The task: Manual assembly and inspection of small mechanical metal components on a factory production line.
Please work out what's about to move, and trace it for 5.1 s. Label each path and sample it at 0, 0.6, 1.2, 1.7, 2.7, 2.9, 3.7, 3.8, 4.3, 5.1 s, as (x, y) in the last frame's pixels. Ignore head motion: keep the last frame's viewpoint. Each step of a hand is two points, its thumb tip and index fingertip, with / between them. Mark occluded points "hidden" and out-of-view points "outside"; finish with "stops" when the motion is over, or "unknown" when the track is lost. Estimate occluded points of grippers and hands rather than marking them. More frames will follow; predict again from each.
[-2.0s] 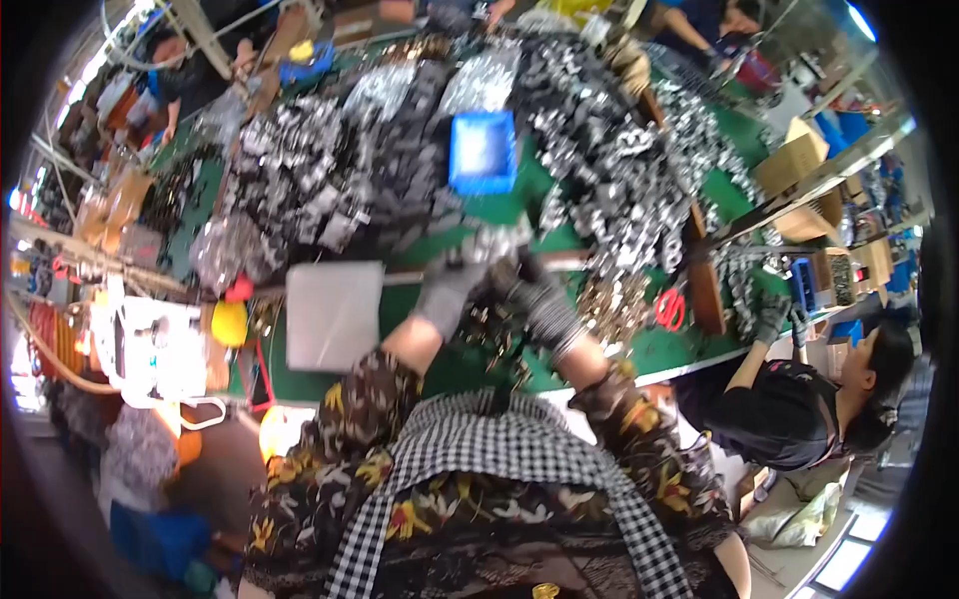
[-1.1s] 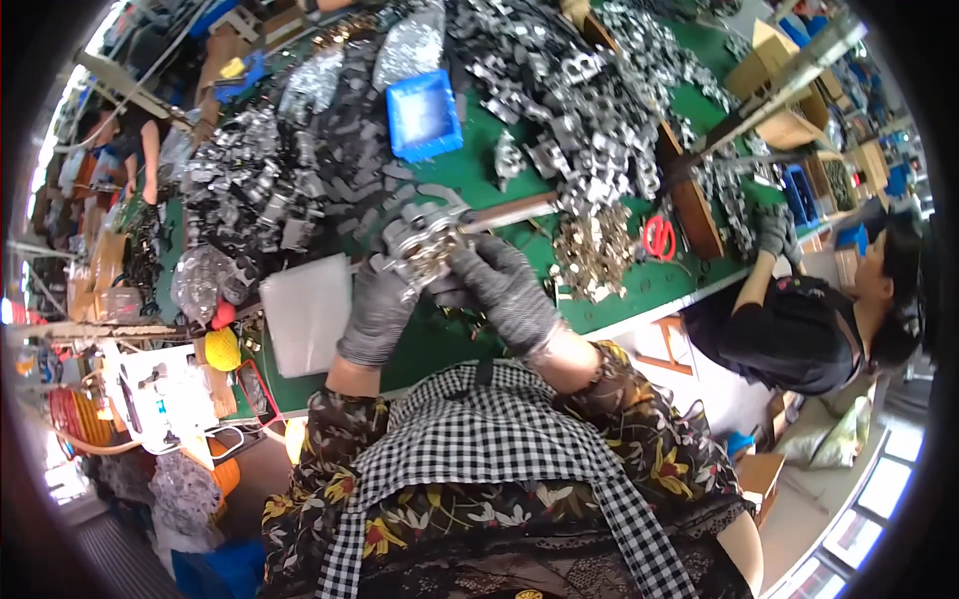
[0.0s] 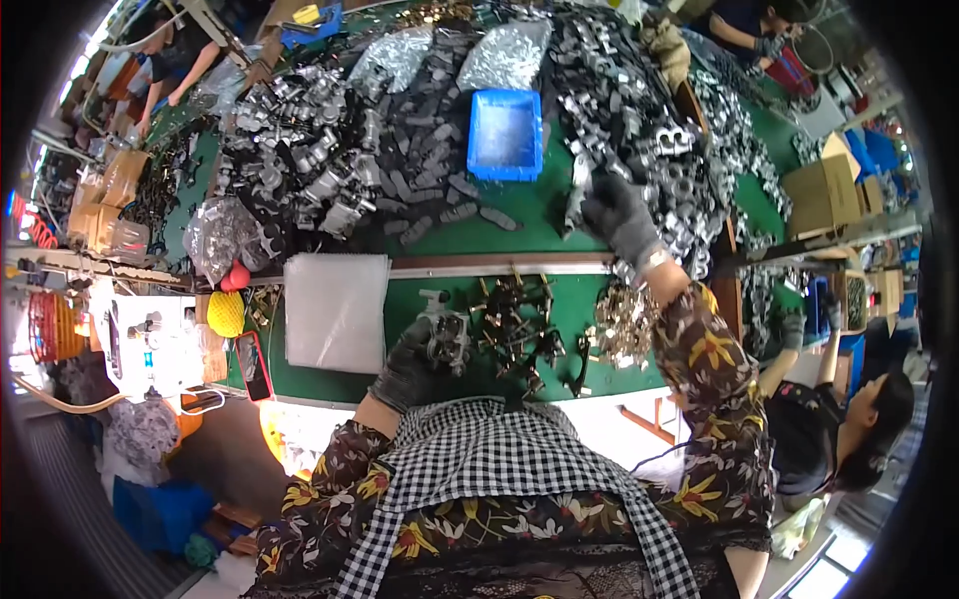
silver brake caliper body: (447, 335) (432, 292) (420, 236) (400, 238) (479, 301) (486, 313) (493, 311) (487, 311) (501, 303) (515, 237)
black bracket with brass pins: (589, 192) (522, 131) (542, 132) (534, 121) (494, 219) (483, 250) (483, 261) (477, 264) (520, 254) (540, 221)
left hand: (426, 318)/(456, 318) (422, 302)/(431, 280) (388, 242)/(426, 225) (378, 248)/(421, 240) (449, 279)/(481, 322) (467, 297)/(493, 326) (477, 303)/(498, 331) (466, 312)/(489, 338) (488, 301)/(510, 327) (503, 203)/(517, 222)
right hand: (591, 201)/(589, 194) (519, 152)/(526, 146) (533, 158)/(534, 156) (529, 125)/(531, 122) (544, 242)/(518, 214) (535, 265)/(509, 237) (518, 273)/(511, 257) (516, 274)/(508, 256) (571, 295)/(513, 251) (559, 231)/(525, 237)

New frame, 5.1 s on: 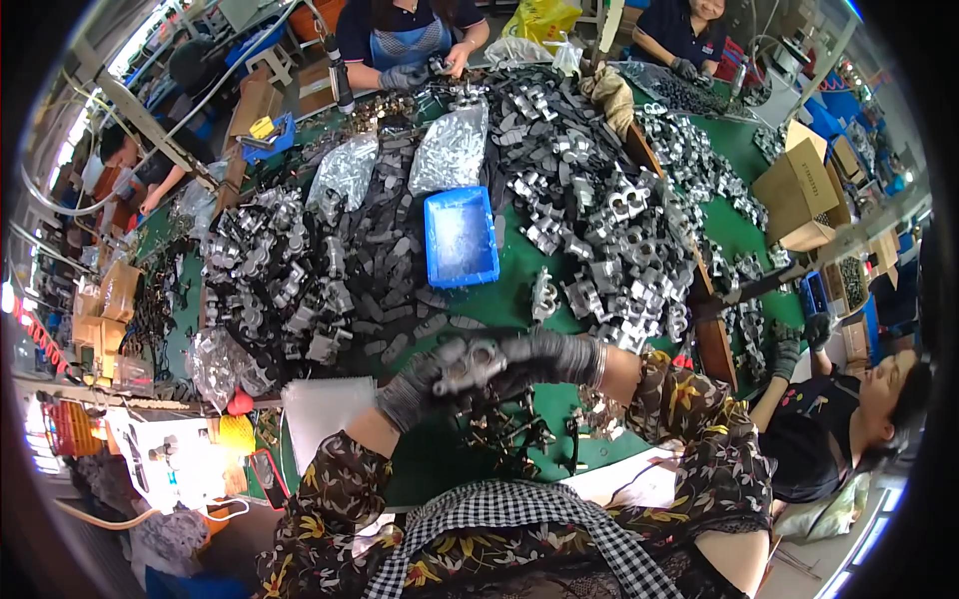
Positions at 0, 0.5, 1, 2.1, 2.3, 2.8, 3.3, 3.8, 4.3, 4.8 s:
silver brake caliper body: (469, 365) (511, 150) hidden hidden hidden hidden hidden hidden hidden hidden
black bracket with brass pins: (490, 344) (512, 137) hidden hidden hidden hidden hidden hidden hidden hidden
silver brake caliper body: hidden hidden hidden (494, 482) (468, 466) (465, 459) (470, 463) (494, 472) (475, 440) (474, 435)
small metal spring clip: hidden hidden hidden hidden hidden hidden (584, 397) (519, 458) (496, 456) (489, 453)
left hand: (450, 340)/(471, 346) (418, 372)/(421, 365) (459, 396)/(459, 392) (479, 447)/(500, 454) (451, 444)/(473, 451) (445, 434)/(459, 439) (452, 434)/(453, 455) (488, 442)/(511, 447) (502, 474)/(495, 449) (492, 470)/(482, 439)
right hand: (505, 356)/(482, 359) (518, 126)/(530, 134) (588, 195)/(595, 180) (521, 462)/(528, 447) (618, 435)/(621, 430) (599, 408)/(596, 401) (579, 412)/(581, 406) (526, 451)/(522, 443) (511, 454)/(515, 442) (498, 444)/(504, 428)

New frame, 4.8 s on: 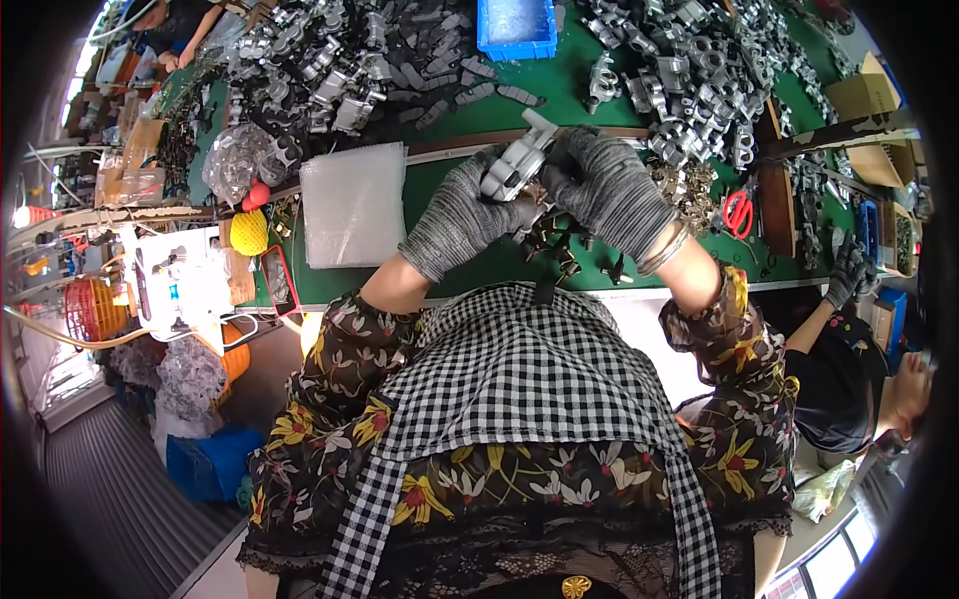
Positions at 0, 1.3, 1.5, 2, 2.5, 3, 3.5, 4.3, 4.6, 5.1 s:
silver brake caliper body: (518, 160) (529, 152) (546, 188) (539, 251) (540, 248) (550, 203) (534, 264) (516, 164) (513, 163) (512, 156)
left hand: (536, 209)/(527, 174) (533, 188)/(513, 147) (540, 219)/(533, 176) (529, 278)/(524, 246) (522, 269)/(527, 243) (531, 224)/(534, 181) (532, 288)/(526, 252) (518, 194)/(506, 146) stops
right hand: (547, 175)/(556, 159) (543, 174)/(554, 149) (545, 216)/(542, 191) (523, 273)/(528, 268) (526, 278)/(525, 258) (537, 218)/(539, 201) (522, 284)/(521, 280) (529, 209)/(537, 170) (531, 207)/(542, 166) (538, 199)/(551, 168)

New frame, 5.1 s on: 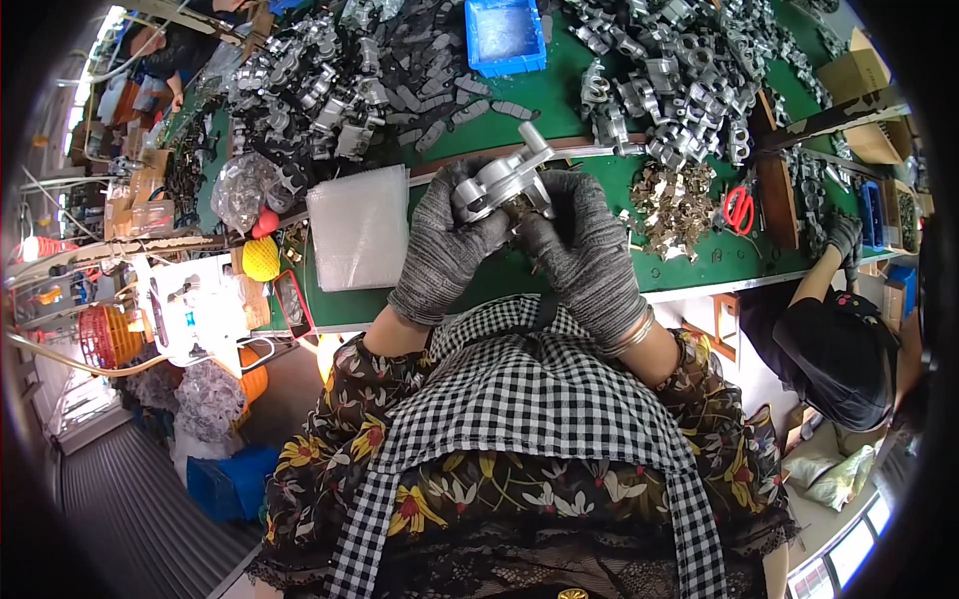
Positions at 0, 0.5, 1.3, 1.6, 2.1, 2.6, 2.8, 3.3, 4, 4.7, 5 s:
silver brake caliper body: (503, 180) (533, 204) (551, 204) (553, 199) (555, 198) (539, 226) (533, 242) (524, 271) (593, 256) (729, 243) (712, 215)
small metal spring clip: (517, 211) (533, 224) (548, 236) (551, 231) hidden hidden hidden (522, 278) (592, 263) hidden hidden
left hand: (508, 217)/(494, 171) (506, 198)/(516, 178) (525, 221)/(526, 192) (530, 230)/(532, 187) (538, 241)/(529, 189) (543, 270)/(531, 223) (524, 273)/(519, 242) (533, 249)/(537, 263) (606, 239)/(607, 247) (733, 221)/(727, 230) (710, 199)/(712, 209)
right hand: (531, 219)/(543, 188) (565, 218)/(554, 198) (581, 230)/(569, 201) (580, 233)/(575, 196) (550, 230)/(567, 197) (540, 242)/(552, 214) (546, 272)/(557, 216) (576, 300)/(578, 288) (730, 258)/(725, 252) (821, 155)/(820, 154) (825, 164)/(825, 163)

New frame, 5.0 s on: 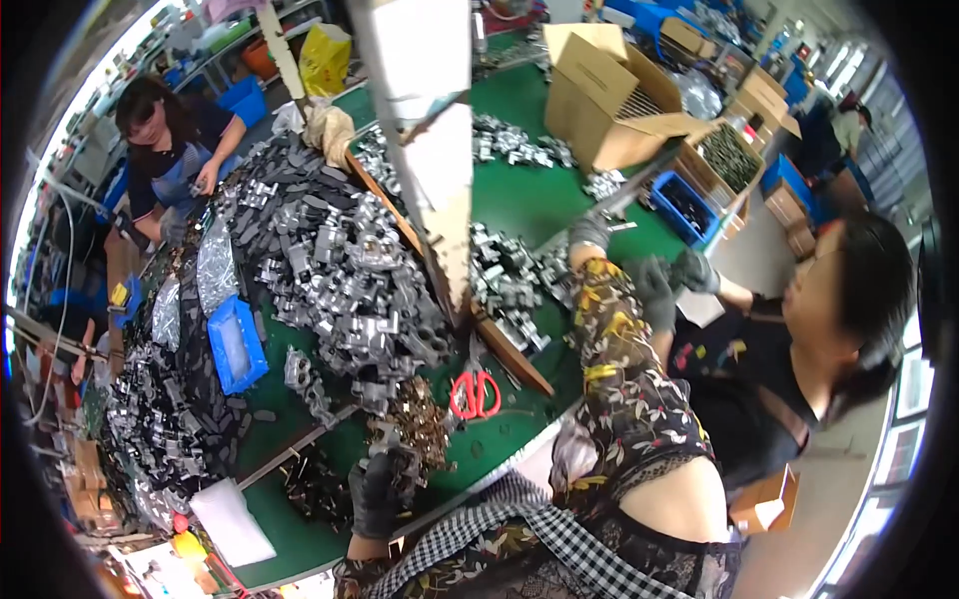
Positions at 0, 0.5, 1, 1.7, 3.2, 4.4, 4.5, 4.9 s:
silver brake caliper body: (393, 464) (409, 450) (433, 511) (425, 525) (423, 531) (449, 502) (449, 503) (444, 489)
steel rod tool with round head: (599, 228) (610, 221) (559, 347) (431, 536) (414, 547) (510, 447) (511, 434) (562, 345)
left hand: (379, 456)/(395, 456) (395, 444)/(401, 437) (427, 506)/(424, 498) (417, 525)/(416, 516) (417, 529)/(406, 516) (409, 513)/(412, 488) (409, 508)/(420, 486) (402, 489)/(411, 466)
right hand: (580, 222)/(582, 220) (594, 235)/(597, 225) (560, 338)/(559, 333) (410, 536)/(417, 524) (422, 535)/(410, 535) (538, 390)/(526, 397) (546, 376)/(534, 382) (552, 293)/(567, 273)

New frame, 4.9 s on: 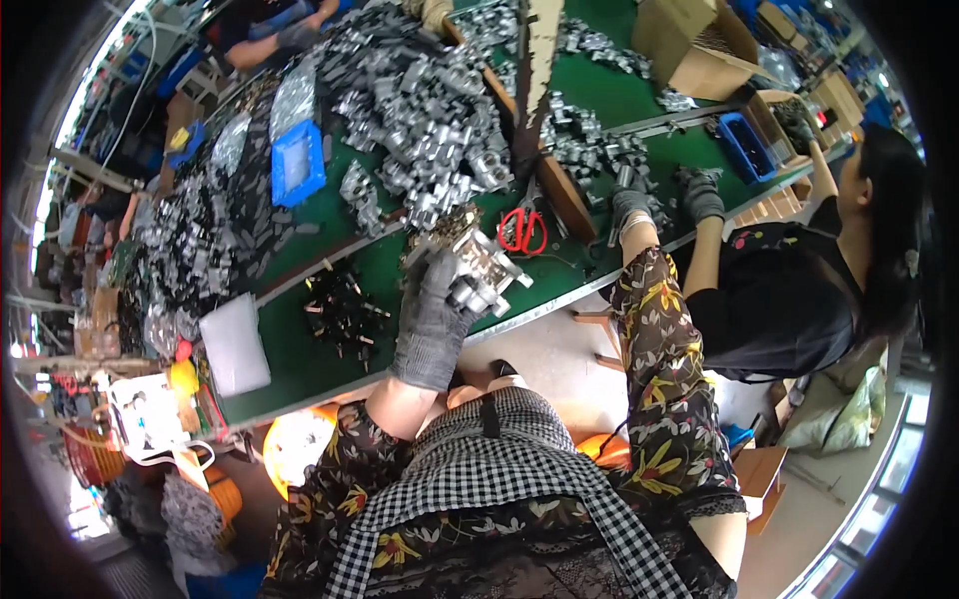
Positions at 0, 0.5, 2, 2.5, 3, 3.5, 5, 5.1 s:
silver brake caliper body: (482, 270) (488, 264) (283, 349) (268, 353) (266, 334) (256, 310) (200, 248) (199, 250)
small metal spring clip: (482, 258) (492, 255) (287, 348) (271, 350) (269, 330) (258, 306) hidden hidden
steel rod tool with round head: (617, 220) (602, 198) hidden hidden hidden hidden hidden hidden
black bracket with brass pins: hidden hidden hidden (360, 266) (283, 168) (328, 156) (215, 165) (203, 171)
left hand: (442, 249)/(456, 242) (456, 241)/(468, 235) (267, 329)/(276, 339) (249, 334)/(266, 333) (248, 323)/(266, 317) (242, 301)/(251, 312) (180, 240)/(209, 224) (182, 251)/(212, 230)
right hand: (618, 170)/(636, 158) (560, 245)/(555, 233) (358, 276)/(359, 267) (362, 269)/(365, 263) (283, 174)/(287, 167) (336, 172)/(338, 164) (209, 167)/(221, 163) (195, 167)/(206, 161)

